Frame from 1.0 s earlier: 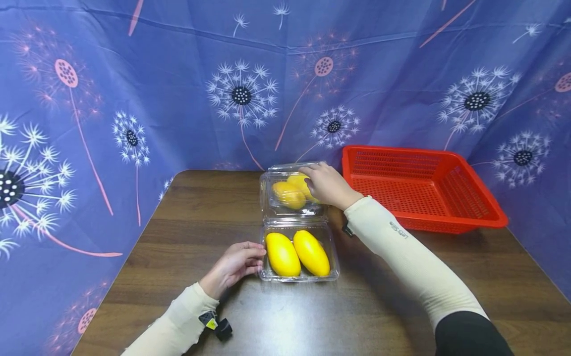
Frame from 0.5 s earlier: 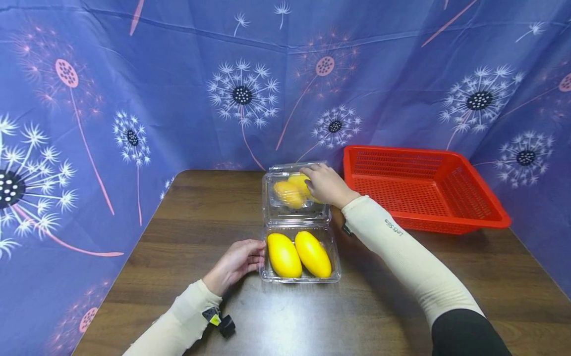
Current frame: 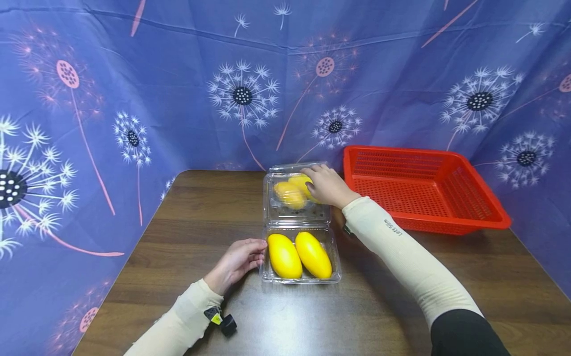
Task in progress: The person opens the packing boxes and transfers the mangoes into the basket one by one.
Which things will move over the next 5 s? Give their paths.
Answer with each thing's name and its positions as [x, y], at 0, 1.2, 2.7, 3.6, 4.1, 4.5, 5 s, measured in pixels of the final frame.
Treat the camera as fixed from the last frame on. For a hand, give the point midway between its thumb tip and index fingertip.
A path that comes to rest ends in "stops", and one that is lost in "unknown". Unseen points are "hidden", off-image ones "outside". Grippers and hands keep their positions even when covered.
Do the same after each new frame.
right hand: [309, 177] [314, 185] [312, 228] [309, 251] [306, 254] stops

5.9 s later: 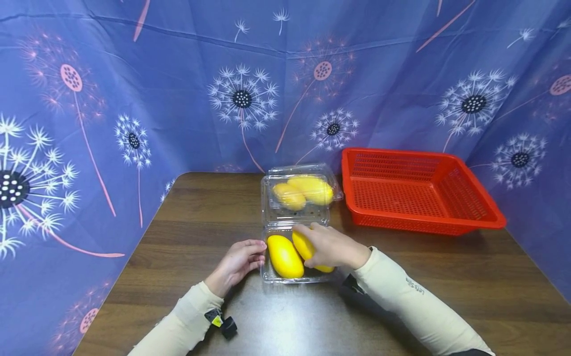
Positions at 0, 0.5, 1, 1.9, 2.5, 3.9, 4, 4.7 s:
yellow mango: [312, 249] [316, 246] [322, 238] [336, 214] [341, 198] [362, 173] stops
right hand: [304, 249] [308, 244] [314, 236] [328, 207] [336, 192] [359, 165] [361, 164] [364, 165]

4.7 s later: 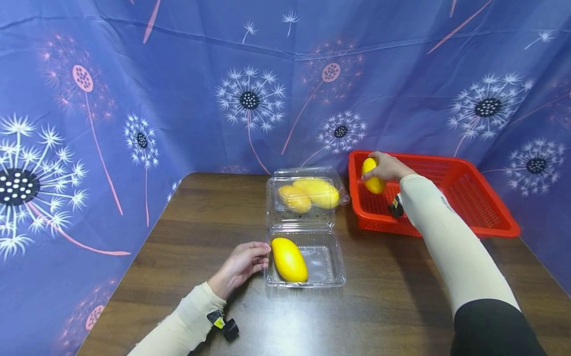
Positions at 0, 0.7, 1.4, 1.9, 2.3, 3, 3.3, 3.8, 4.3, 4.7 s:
yellow mango: [374, 176] [370, 184] stops
right hand: [372, 168] [370, 178] [371, 177] [375, 176] [377, 176] [376, 176] [372, 173] [363, 172] [357, 172] [353, 173]

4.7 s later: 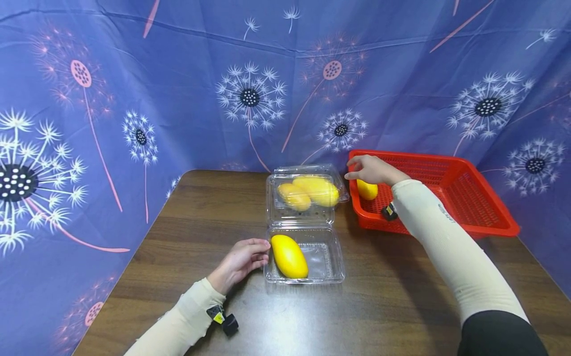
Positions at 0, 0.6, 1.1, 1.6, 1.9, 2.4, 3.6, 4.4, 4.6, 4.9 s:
right hand: [353, 171] [348, 175] [344, 180] [338, 186] [334, 191] [328, 198] [314, 223] [301, 243] [298, 248] [293, 253]

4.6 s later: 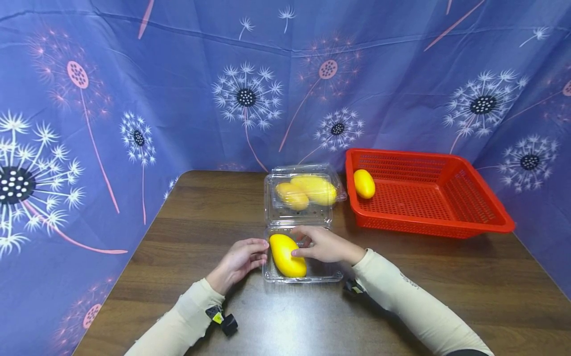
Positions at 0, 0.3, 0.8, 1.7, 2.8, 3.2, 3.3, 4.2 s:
yellow mango: [287, 256] [287, 256] [287, 256] [286, 256] [287, 255] [290, 253] [292, 253] [303, 243]
right hand: [295, 246] [290, 251] [286, 251] [282, 253] [286, 251] [289, 250] [291, 248] [301, 238]

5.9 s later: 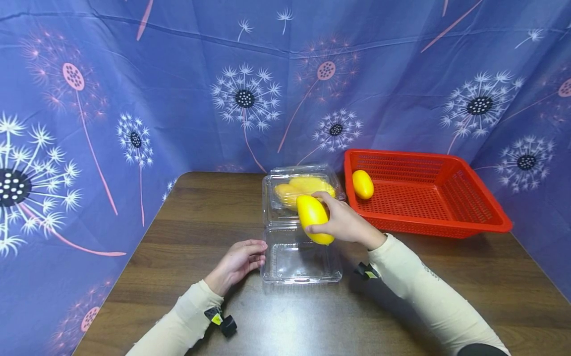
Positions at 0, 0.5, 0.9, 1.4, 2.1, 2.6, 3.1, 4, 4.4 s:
yellow mango: [315, 220] [321, 211] [327, 203] [339, 195] [345, 188] [350, 184] [356, 177] [367, 170] [372, 169]
right hand: [314, 212] [322, 203] [329, 195] [340, 186] [346, 179] [351, 175] [357, 168] [369, 161] [374, 161]

